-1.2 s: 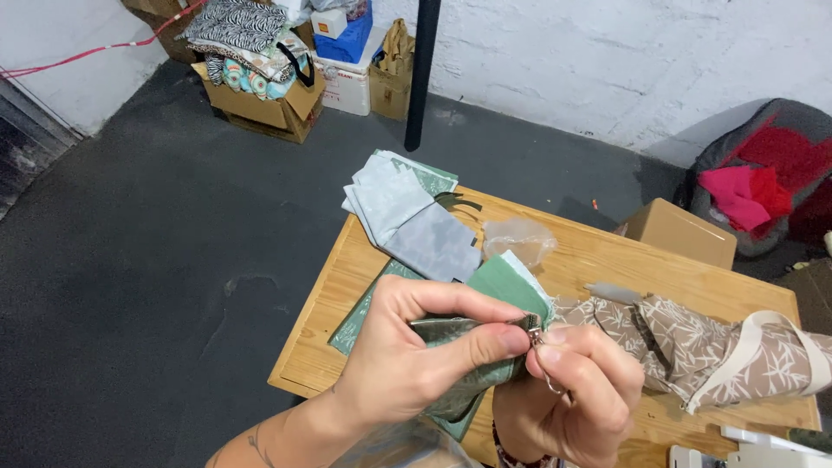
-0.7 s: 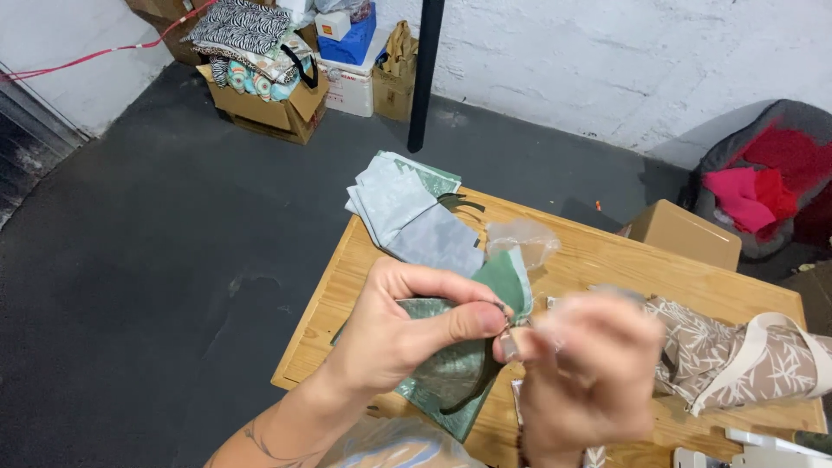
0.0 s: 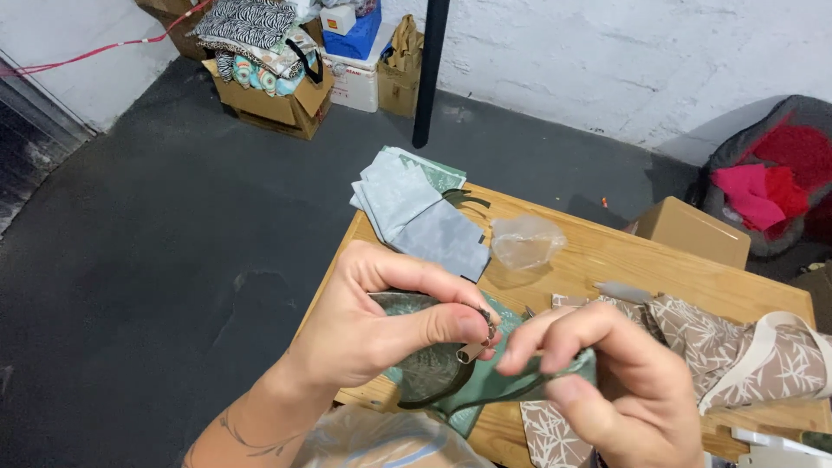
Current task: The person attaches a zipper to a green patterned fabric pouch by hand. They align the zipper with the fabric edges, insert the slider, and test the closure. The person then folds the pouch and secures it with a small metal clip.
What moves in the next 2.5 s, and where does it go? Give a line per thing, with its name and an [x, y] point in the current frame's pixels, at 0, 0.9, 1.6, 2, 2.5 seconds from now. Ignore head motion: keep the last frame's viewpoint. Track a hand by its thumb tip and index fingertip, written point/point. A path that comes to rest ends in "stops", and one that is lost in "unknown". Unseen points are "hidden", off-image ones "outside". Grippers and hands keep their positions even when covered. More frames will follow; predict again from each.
green patterned fabric pouch with zipper: [478, 361] [494, 355] [491, 346] [489, 346] [489, 329]
metal zipper slider: [476, 344] [500, 339] [489, 343] [501, 328] hidden
left hand: [488, 322]/[489, 321] [505, 333]/[503, 337] [502, 326]/[497, 337] [501, 332]/[501, 326] [504, 315]/[506, 317]
right hand: [557, 379]/[551, 370] [513, 357]/[515, 350] [508, 353]/[564, 327] [519, 352]/[591, 355] [507, 330]/[553, 305]

